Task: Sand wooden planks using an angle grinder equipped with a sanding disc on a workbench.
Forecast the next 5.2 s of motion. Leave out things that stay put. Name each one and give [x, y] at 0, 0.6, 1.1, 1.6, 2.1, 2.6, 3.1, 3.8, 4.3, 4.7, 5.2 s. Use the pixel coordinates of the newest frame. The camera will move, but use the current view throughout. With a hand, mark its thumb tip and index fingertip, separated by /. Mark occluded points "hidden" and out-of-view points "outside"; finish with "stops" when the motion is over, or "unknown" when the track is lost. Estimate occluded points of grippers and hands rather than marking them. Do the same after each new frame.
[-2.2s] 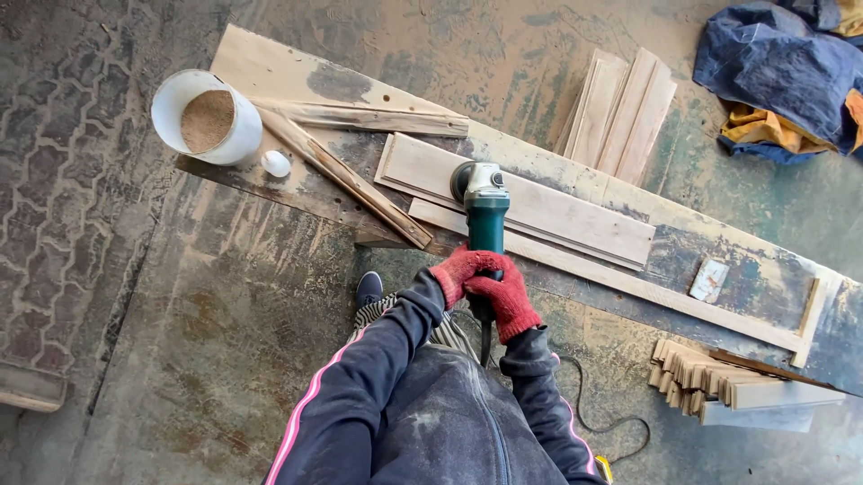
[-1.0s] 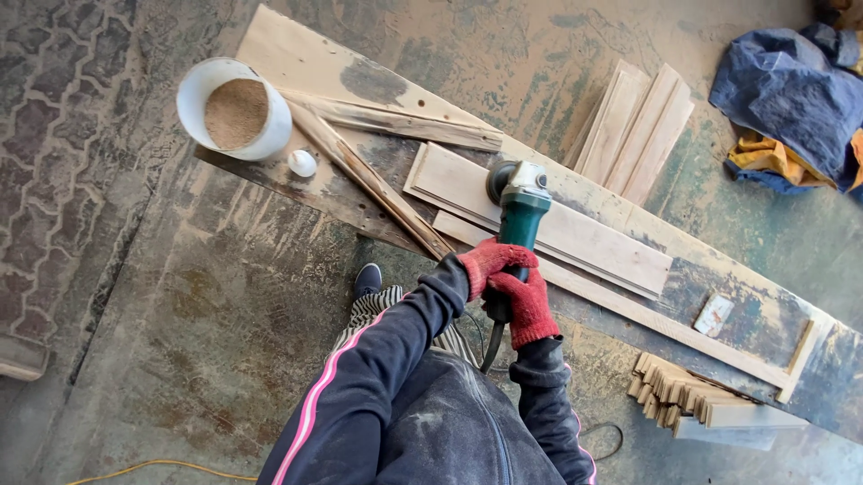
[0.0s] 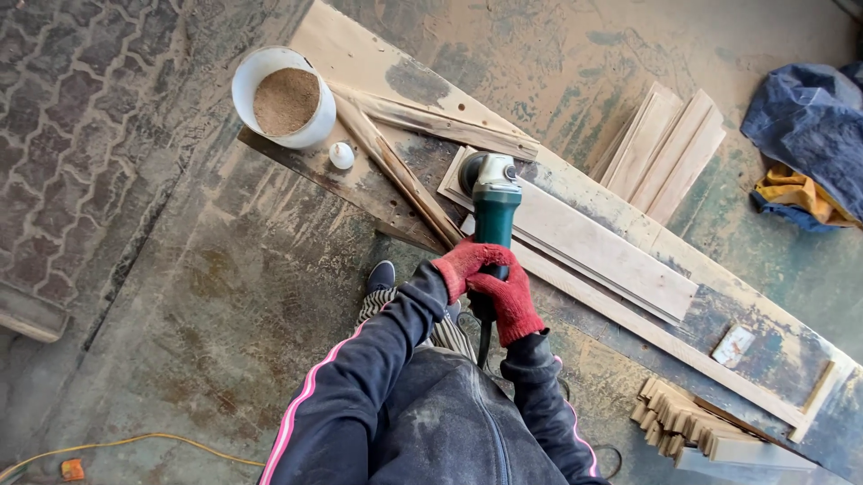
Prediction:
green angle grinder: [494, 218] [495, 222] [496, 223] [489, 219] [500, 212] [501, 203] [501, 221] [533, 239] [577, 252] [524, 239] [575, 272]
left hand: [510, 262]/[501, 246] [510, 260]/[500, 246] [513, 262]/[502, 247] [506, 258]/[494, 242] [512, 254]/[501, 238] [512, 244]/[503, 229] [516, 254]/[506, 243] [545, 274]/[533, 256] [581, 289]/[568, 271] [539, 273]/[528, 260] [582, 308]/[567, 290]
right hand: [472, 276]/[487, 260] [477, 277]/[489, 260] [472, 281]/[485, 262] [468, 276]/[479, 258] [475, 271]/[484, 257] [475, 261]/[486, 246] [472, 281]/[490, 266] [491, 294]/[514, 281] [522, 302]/[542, 294] [488, 298]/[510, 281] [523, 319]/[542, 311]

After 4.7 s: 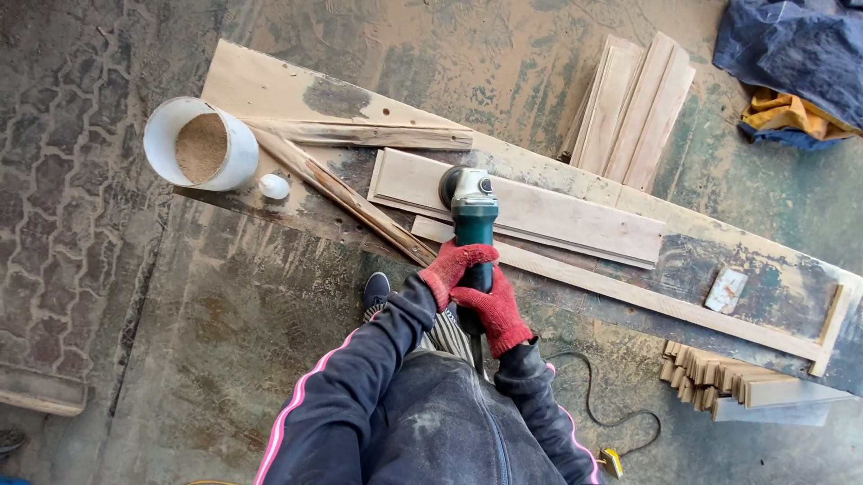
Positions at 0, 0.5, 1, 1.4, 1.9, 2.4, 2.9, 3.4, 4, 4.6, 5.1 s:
green angle grinder: [473, 228] [531, 247] [447, 232] [540, 250] [467, 210] [539, 226] [443, 208] [484, 217] [463, 221] [492, 232] [429, 231]
left hand: [494, 257]/[485, 246] [547, 280]/[534, 266] [458, 239]/[461, 250] [556, 281]/[542, 267] [490, 235]/[478, 225] [555, 256]/[543, 246] [466, 231]/[456, 222] [505, 243]/[496, 233] [484, 244]/[476, 235] [512, 258]/[503, 248] [456, 254]/[446, 243]
right hand: [449, 294]/[471, 272] [487, 306]/[508, 293] [429, 299]/[449, 277] [494, 307]/[514, 296] [449, 278]/[469, 263] [498, 291]/[518, 278] [427, 278]/[446, 262] [454, 285]/[474, 271] [440, 293]/[460, 274] [455, 304]/[476, 290] [413, 307]/[435, 286]

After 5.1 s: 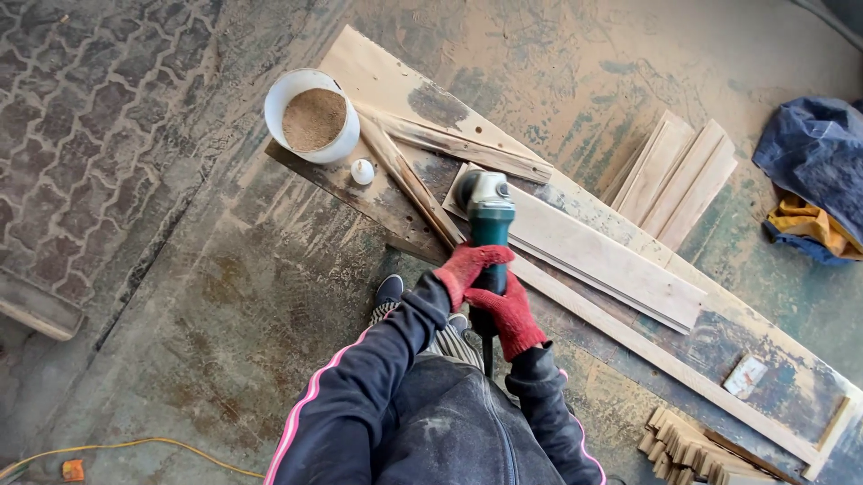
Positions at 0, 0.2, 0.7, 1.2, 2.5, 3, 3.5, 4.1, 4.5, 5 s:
green angle grinder: [489, 230] [482, 233] [574, 263] [483, 232] [505, 210] [620, 274] [577, 269] [569, 268] [625, 288] [579, 253]
left hand: [508, 259]/[497, 247] [501, 256]/[491, 248] [585, 293]/[567, 279] [495, 249]/[489, 249] [522, 234]/[511, 228] [627, 298]/[611, 288] [597, 293]/[580, 283] [588, 296]/[570, 285] [628, 316]/[612, 302] [594, 278]/[576, 270]
right hand: [461, 297]/[482, 284] [455, 299]/[477, 283] [524, 311]/[542, 308] [453, 296]/[475, 280] [476, 273]/[496, 263] [586, 329]/[599, 322] [554, 330]/[568, 317] [536, 330]/[553, 316] [580, 342]/[596, 332] [554, 314]/[569, 303]

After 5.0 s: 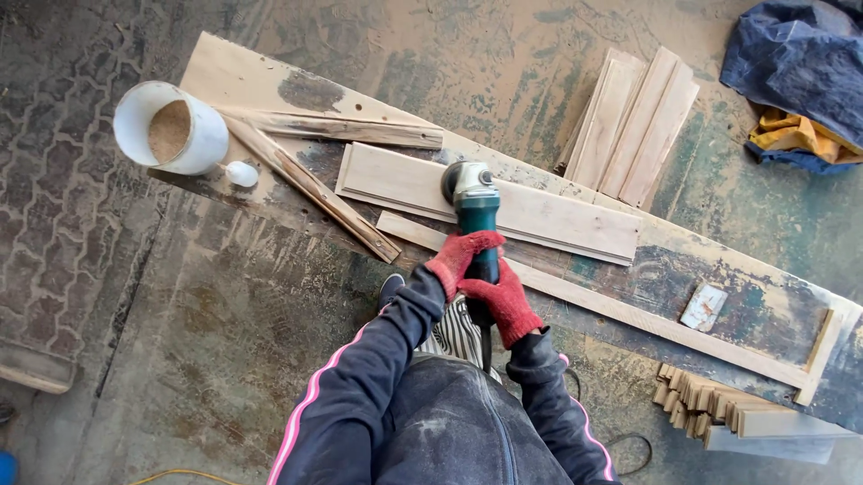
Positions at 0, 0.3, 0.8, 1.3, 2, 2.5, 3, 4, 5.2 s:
green angle grinder: [476, 220] [555, 231] [504, 229] [519, 233] [451, 221] [491, 234] [372, 215] outside outside
wide pale wooden plank: [499, 206] [499, 206] [499, 206] [499, 206] [499, 206] [499, 206] [499, 206] [499, 206] [653, 93]
left hand: [499, 242]/[488, 237] [571, 259]/[558, 252] [525, 252]/[514, 248] [543, 262]/[530, 253] [477, 241]/[470, 236] [511, 255]/[501, 251] [397, 235]/[403, 226] [632, 341]/[650, 307] [703, 132]/[680, 117]
right hand: [452, 288]/[474, 273] [507, 291]/[527, 283] [476, 293]/[497, 281] [471, 297]/[492, 287] [427, 296]/[449, 278] [463, 301]/[481, 292] [361, 293]/[384, 267] outside/[701, 450] outside/[719, 476]

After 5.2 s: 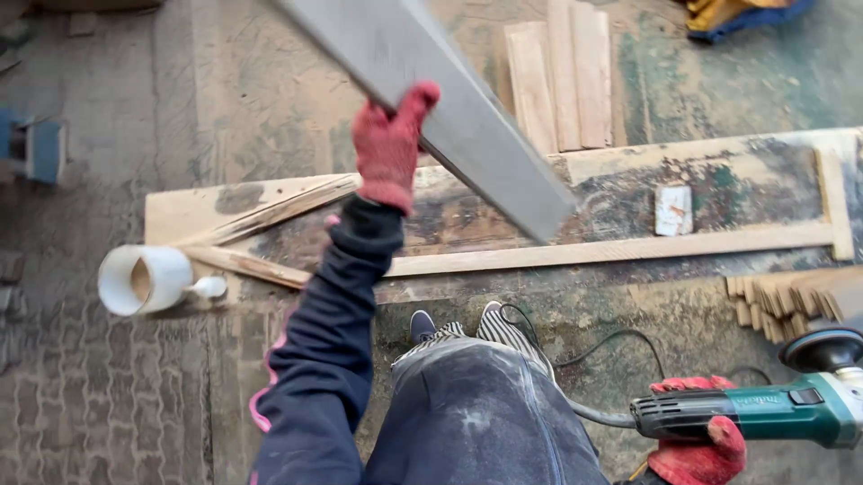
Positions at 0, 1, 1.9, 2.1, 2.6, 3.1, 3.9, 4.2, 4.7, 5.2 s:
green angle grinder: [769, 411] [751, 365] [740, 360] [731, 365] [738, 351] [502, 265] [386, 270] [386, 270] [331, 269] [362, 272]
wide pale wooden plank: [411, 84] [420, 243] [407, 239] [400, 237] [406, 239] [379, 239] stops
left hand: [433, 98]/[424, 93] [396, 246]/[395, 267] [534, 241]/[504, 201] [528, 238]/[502, 199] [527, 242]/[498, 203] [511, 299]/[514, 281] [403, 287]/[407, 275] [408, 290]/[410, 276] [358, 280]/[358, 274] [384, 284]/[385, 276]
right hand: [718, 428]/[720, 381] [712, 395]/[698, 348] [705, 401]/[690, 357] [705, 405]/[690, 360] [699, 388]/[685, 345] [499, 329]/[496, 308] [368, 333]/[390, 323] [362, 332]/[384, 322] [313, 335]/[336, 318] [342, 340]/[367, 325]

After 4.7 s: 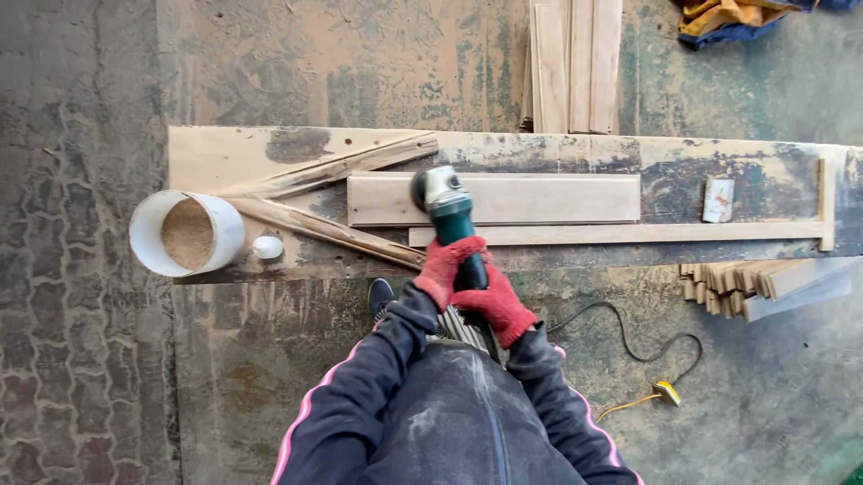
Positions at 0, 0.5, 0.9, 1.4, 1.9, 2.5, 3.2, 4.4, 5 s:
green angle grinder: [454, 226] [488, 232] [481, 231] [499, 229] [422, 233] [474, 221] [430, 218] [404, 239] [406, 237]
left hand: [484, 240]/[470, 234] [518, 246]/[501, 238] [513, 241]/[495, 238] [526, 247]/[508, 242] [458, 237]/[444, 238] [501, 234]/[485, 230] [459, 220]/[446, 219] [436, 241]/[426, 245] [437, 235]/[428, 239]
right hand: [449, 299]/[466, 281] [477, 305]/[494, 290] [475, 303]/[492, 289] [483, 305]/[501, 293] [431, 310]/[448, 289] [467, 298]/[486, 286] [431, 292]/[449, 274] [420, 313]/[437, 291] [422, 310]/[437, 291]

